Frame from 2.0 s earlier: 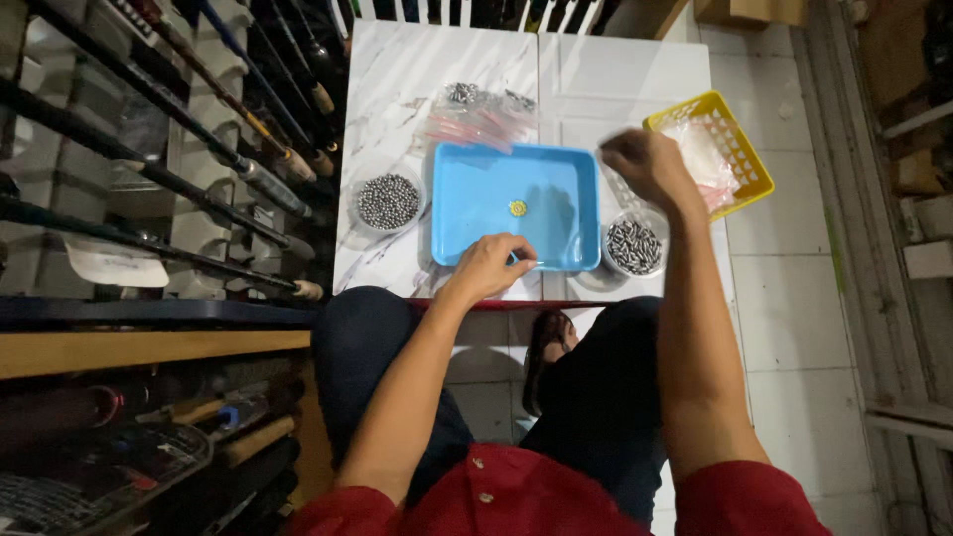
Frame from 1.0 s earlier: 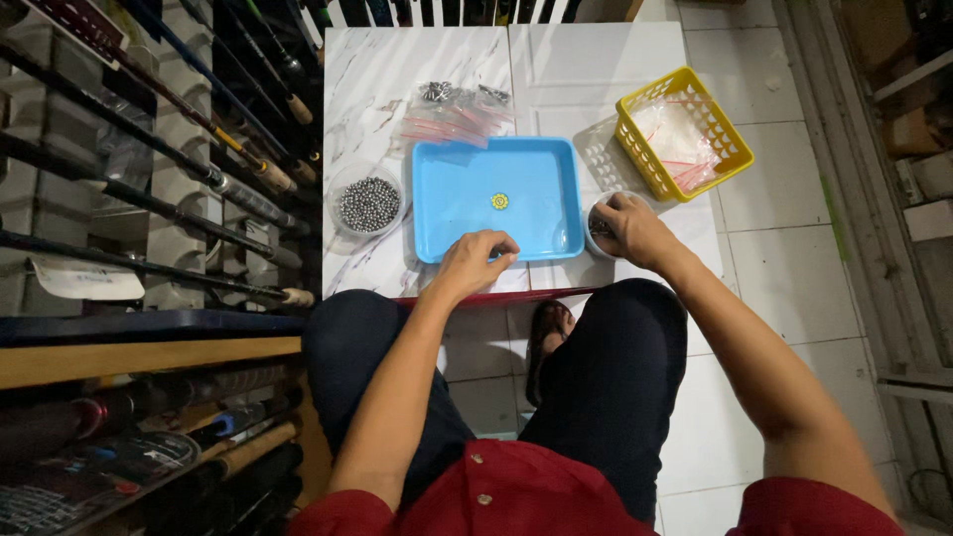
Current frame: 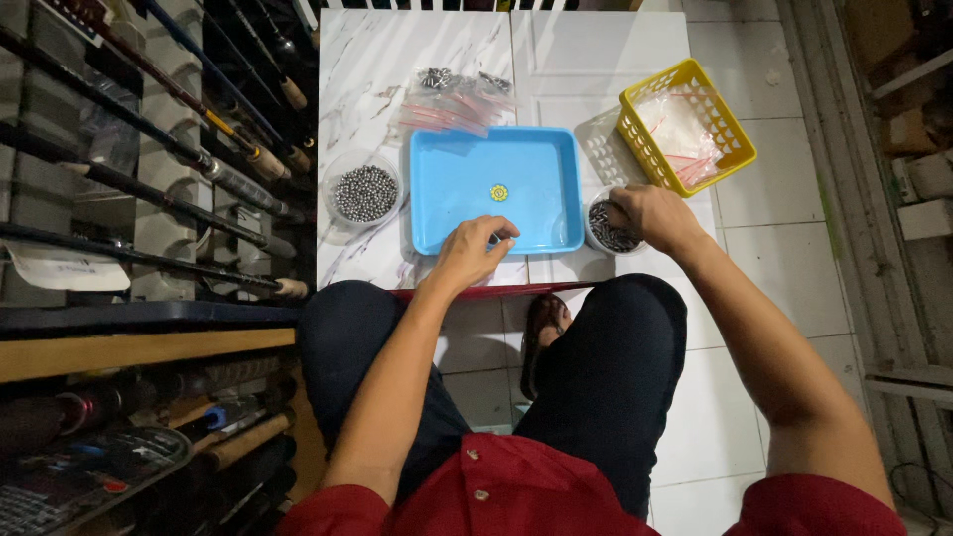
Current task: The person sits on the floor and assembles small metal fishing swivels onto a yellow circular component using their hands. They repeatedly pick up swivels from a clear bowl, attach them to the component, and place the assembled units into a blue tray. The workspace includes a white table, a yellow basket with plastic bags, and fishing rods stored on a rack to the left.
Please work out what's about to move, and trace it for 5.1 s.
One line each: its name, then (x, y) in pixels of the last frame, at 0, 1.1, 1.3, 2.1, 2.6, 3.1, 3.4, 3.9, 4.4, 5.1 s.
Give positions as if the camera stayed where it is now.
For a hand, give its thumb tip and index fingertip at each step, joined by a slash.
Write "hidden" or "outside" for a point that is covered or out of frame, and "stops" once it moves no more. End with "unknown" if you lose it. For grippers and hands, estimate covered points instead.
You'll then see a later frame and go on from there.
handful of metal sinkers: (618, 217) (488, 213) (473, 225) (465, 229) (480, 237) (470, 229) (445, 217) (430, 208) (437, 222) (451, 227)
single metal sinker: hidden hidden hidden hidden hidden hidden (664, 235) (477, 182) (417, 157) (417, 157)
left hand: (510, 245)/(516, 235) (468, 183)/(498, 178) (458, 189)/(482, 188) (476, 191)/(474, 213) (472, 201)/(479, 191) (458, 197)/(465, 186) (431, 187)/(436, 174) (413, 176)/(418, 166) (410, 189)/(423, 199) (406, 164)/(441, 198)
right hand: (608, 215)/(620, 209) (504, 176)/(498, 197) (481, 198)/(478, 216) (469, 208)/(467, 224) (665, 159)/(661, 174) (654, 212)/(647, 205) (664, 235)/(670, 227) (480, 190)/(473, 181) (460, 168)/(446, 161) (456, 217)/(450, 219)

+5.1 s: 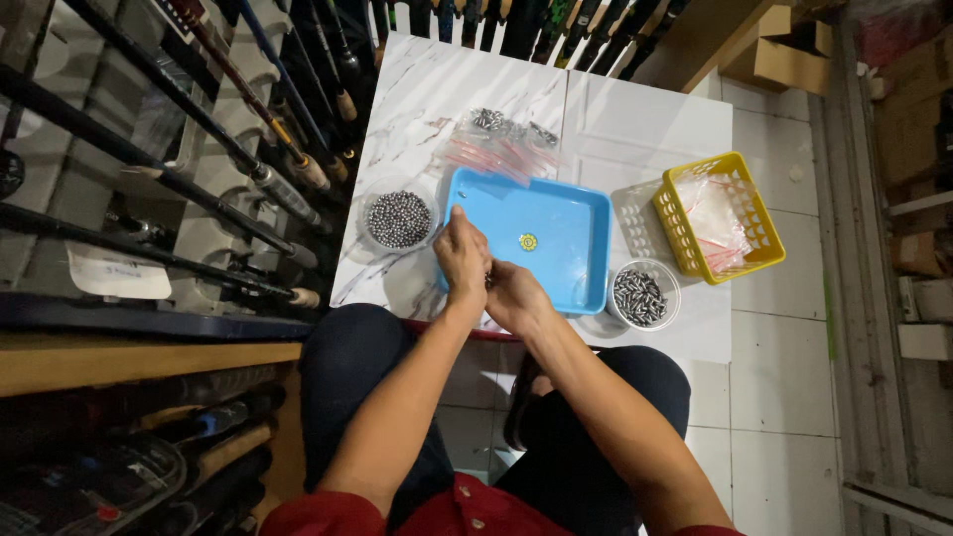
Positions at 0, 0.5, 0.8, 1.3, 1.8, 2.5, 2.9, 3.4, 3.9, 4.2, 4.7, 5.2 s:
handful of metal sinkers: (487, 275) (486, 278) (506, 278) (515, 287) stops
left hand: (455, 205)/(482, 244) (470, 239)/(476, 251) (500, 235)/(511, 240) (509, 246)/(528, 247) (510, 247)/(528, 249) stops
right hand: (487, 260)/(482, 262) (494, 212)/(484, 208) (483, 199)/(474, 193) (484, 192)/(472, 187) (479, 193)/(464, 187) (478, 195)/(470, 192) (466, 195)/(461, 188) (467, 187)/(467, 188) (462, 194)/(462, 189) (485, 194)/(477, 188) (466, 191)/(457, 191) (494, 194)/(483, 190)

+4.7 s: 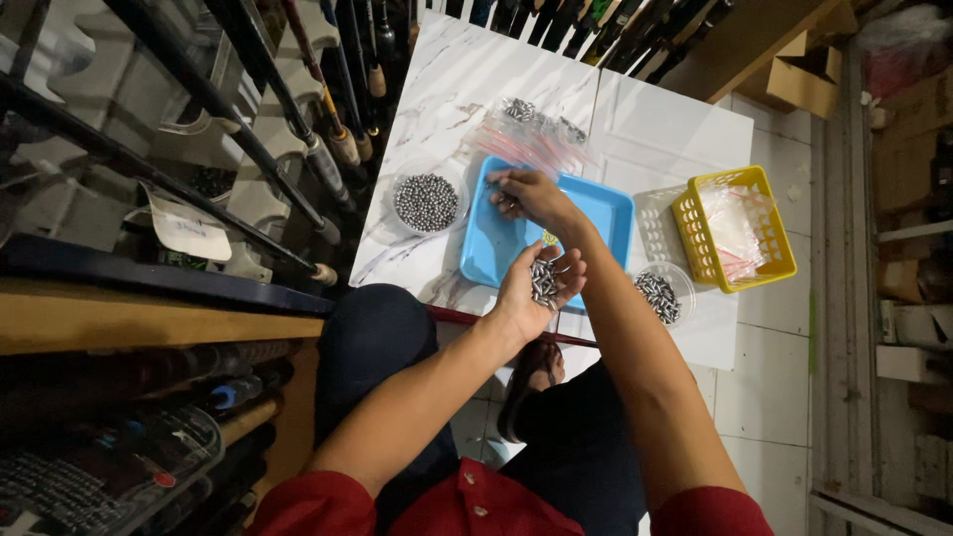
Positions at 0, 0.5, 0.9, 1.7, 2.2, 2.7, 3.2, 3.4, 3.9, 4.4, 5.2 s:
right hand: (497, 180)/(488, 179) (525, 186)/(514, 181) (503, 184)/(492, 175) (508, 191)/(496, 175) (529, 201)/(512, 181) (504, 183)/(496, 184) (519, 186)/(507, 183) (522, 189)/(508, 181) (538, 181)/(527, 184) (530, 185)/(529, 179) (506, 205)/(511, 186)

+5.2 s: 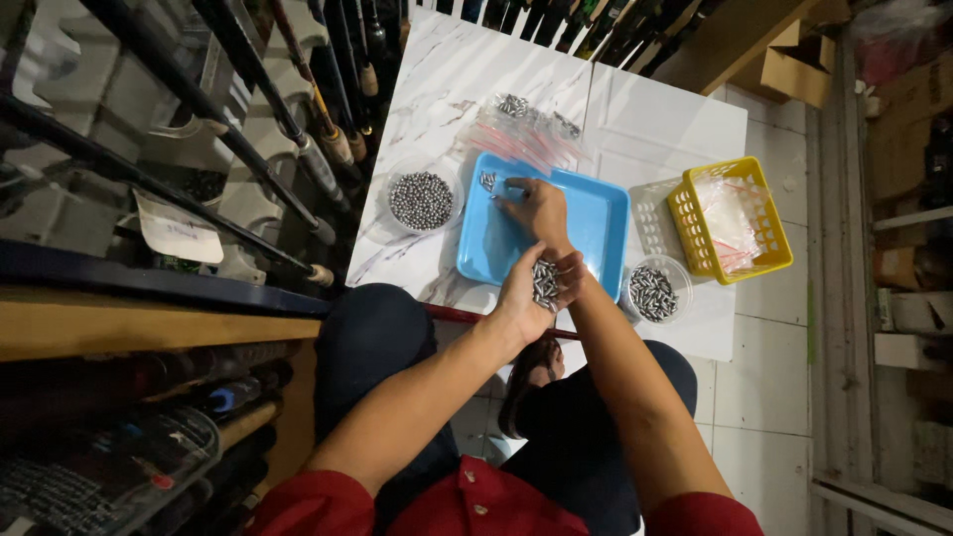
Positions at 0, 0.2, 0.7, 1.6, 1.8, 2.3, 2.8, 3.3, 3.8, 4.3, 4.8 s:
right hand: (500, 203)/(505, 184) (495, 193)/(497, 181) (541, 189)/(523, 185) (545, 190)/(541, 189) (539, 180)/(533, 180) (550, 202)/(541, 189) (545, 180)/(537, 177) (549, 195)/(541, 178) (567, 196)/(556, 178) (542, 186)/(533, 183) (561, 196)/(552, 189)

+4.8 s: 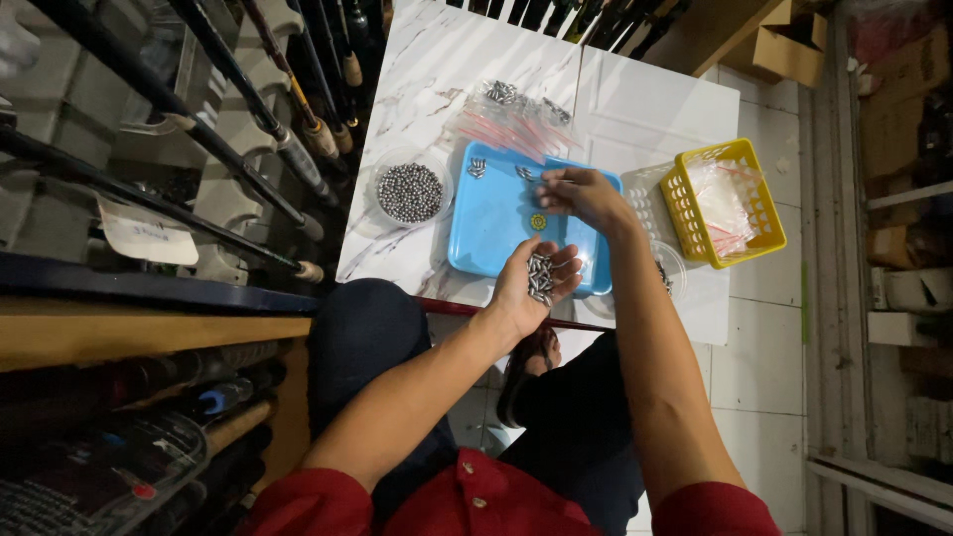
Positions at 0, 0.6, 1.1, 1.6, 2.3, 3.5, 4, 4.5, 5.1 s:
handful of metal sinkers: (541, 277) (540, 276) (537, 278) (526, 266) (506, 256) (532, 274) stops
left hand: (539, 236)/(554, 247) (539, 235)/(552, 246) (531, 234)/(541, 255) (530, 213)/(535, 258) (493, 216)/(501, 236) (526, 231)/(533, 253) stops
right hand: (550, 183)/(541, 176) (544, 204)/(541, 178) (539, 186)/(534, 169) (526, 245)/(520, 238) (547, 227)/(537, 212) (545, 184)/(530, 180) (517, 174)/(503, 170) (548, 172)/(533, 171) (521, 176)/(509, 169)

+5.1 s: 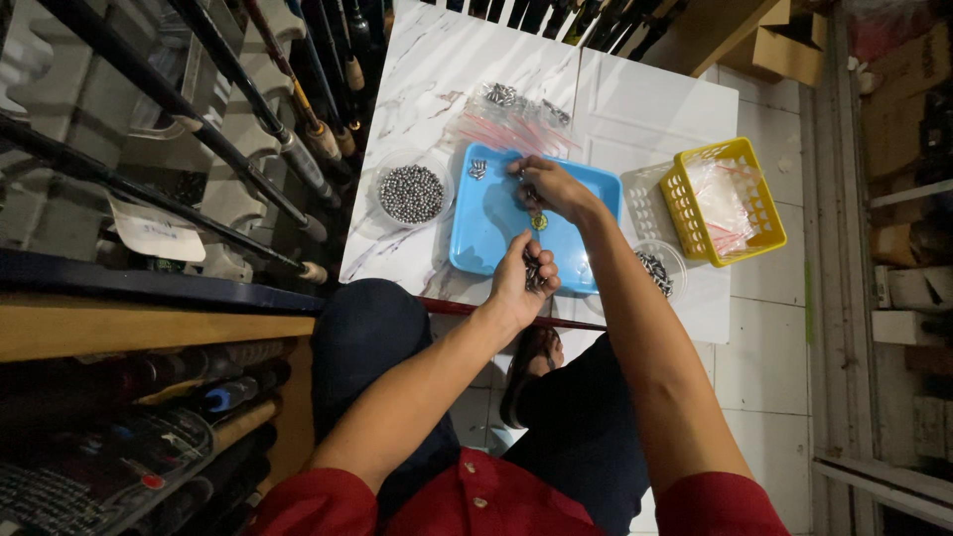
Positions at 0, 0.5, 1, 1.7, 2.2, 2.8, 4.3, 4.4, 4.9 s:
right hand: (522, 177)/(510, 170) (573, 185)/(565, 184) (571, 188)/(563, 184) (578, 180)/(575, 180) (594, 193)/(587, 190) (599, 189)/(590, 183) (605, 187)/(591, 183) (599, 191)/(588, 184) (534, 185)/(525, 184)

